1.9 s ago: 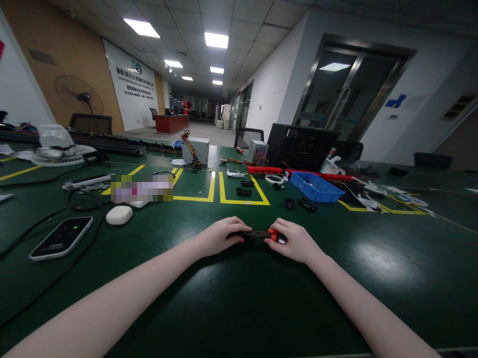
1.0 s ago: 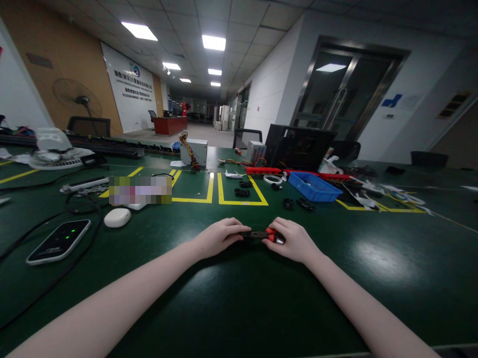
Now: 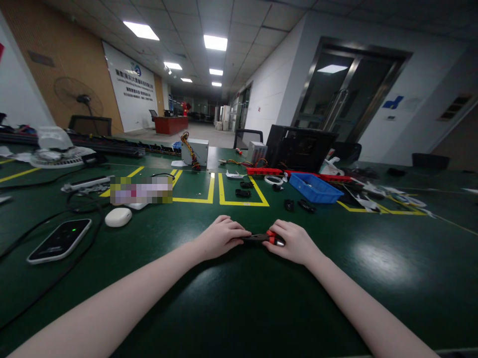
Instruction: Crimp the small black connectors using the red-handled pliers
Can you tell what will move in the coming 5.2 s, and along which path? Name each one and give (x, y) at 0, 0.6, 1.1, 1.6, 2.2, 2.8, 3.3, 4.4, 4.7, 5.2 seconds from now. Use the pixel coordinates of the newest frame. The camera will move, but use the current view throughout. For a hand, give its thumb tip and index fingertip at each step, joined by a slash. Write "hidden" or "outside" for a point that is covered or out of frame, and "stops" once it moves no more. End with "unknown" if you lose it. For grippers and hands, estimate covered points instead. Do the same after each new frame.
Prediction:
red-handled pliers: (267, 238) (272, 236) (268, 236) (267, 236) (269, 236) (269, 236) (268, 233) (263, 230) (262, 228) (270, 223)
small black connector: (247, 240) (247, 239) (246, 239) (243, 236) (242, 233) (241, 234) (239, 230) (239, 228) (237, 227) (236, 231)
left hand: (241, 241)/(253, 235) (241, 241)/(250, 239) (242, 242)/(246, 241) (240, 239)/(244, 239) (242, 238)/(251, 221) (242, 243)/(248, 226) (241, 237)/(250, 219) (242, 235)/(245, 216) (243, 233)/(244, 216) (240, 235)/(242, 230)
right hand: (266, 242)/(271, 238) (271, 239)/(274, 231) (266, 241)/(271, 234) (263, 243)/(270, 236) (274, 239)/(273, 237) (273, 241)/(272, 238) (272, 239)/(271, 237) (266, 233)/(261, 227) (264, 231)/(259, 223) (268, 228)/(265, 219)

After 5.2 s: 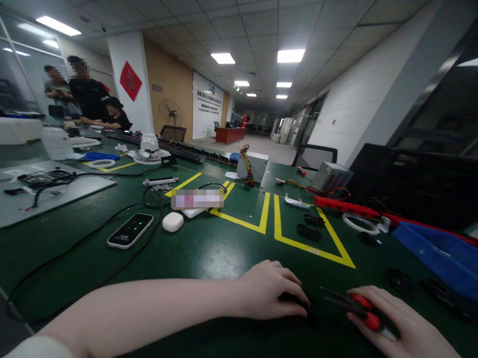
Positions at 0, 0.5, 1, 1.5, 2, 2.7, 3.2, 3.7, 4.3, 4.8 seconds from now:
red-handled pliers: (360, 309) (365, 314) (369, 319) (366, 317) (368, 314) (377, 317) (363, 333) (364, 331) (354, 330) (349, 329)
small black connector: (300, 304) (302, 305) (305, 311) (310, 317) (309, 321) (310, 314) (301, 301) (303, 305) (300, 303) (307, 310)
left hand: (308, 317)/(310, 306) (305, 318)/(305, 308) (306, 312)/(308, 316) (302, 313)/(310, 321) (299, 311)/(305, 320) (298, 315)/(307, 317) (309, 315)/(314, 317) (313, 317)/(314, 319) (302, 311)/(307, 314) (301, 311)/(314, 303)

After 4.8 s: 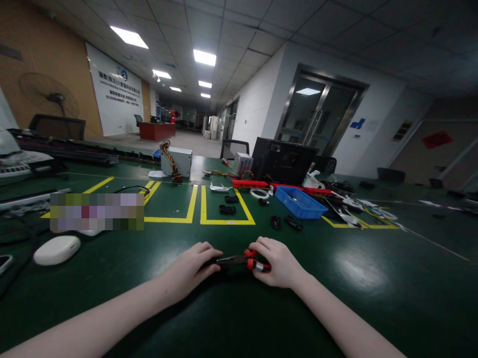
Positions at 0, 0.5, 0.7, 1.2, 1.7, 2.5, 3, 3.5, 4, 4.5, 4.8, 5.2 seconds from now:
left hand: (216, 265)/(224, 255) (216, 265)/(221, 267) (216, 264)/(220, 267) stops
right hand: (256, 267)/(250, 252) (252, 269)/(249, 255) (248, 272)/(248, 255) stops

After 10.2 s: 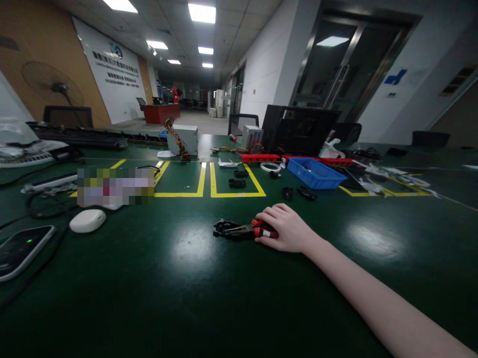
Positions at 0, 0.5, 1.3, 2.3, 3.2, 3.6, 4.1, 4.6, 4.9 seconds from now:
right hand: (257, 238)/(256, 221) (261, 230)/(258, 211) (260, 232)/(257, 212) (260, 237)/(259, 221) (256, 240)/(256, 227) stops

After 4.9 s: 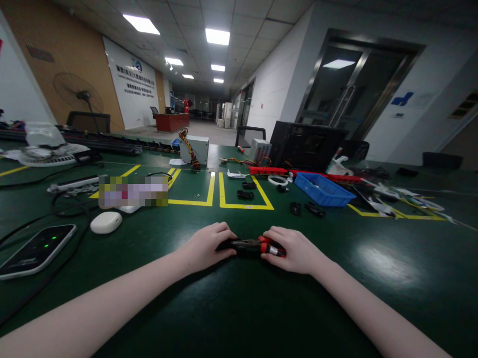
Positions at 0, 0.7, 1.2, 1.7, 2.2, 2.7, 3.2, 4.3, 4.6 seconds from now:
right hand: (265, 254)/(264, 242) (267, 254)/(266, 242) (265, 254)/(264, 241) (267, 255)/(265, 242) (272, 252)/(268, 233) (272, 249)/(271, 231) (269, 249)/(269, 233) (270, 250)/(268, 233) (269, 249)/(266, 229)

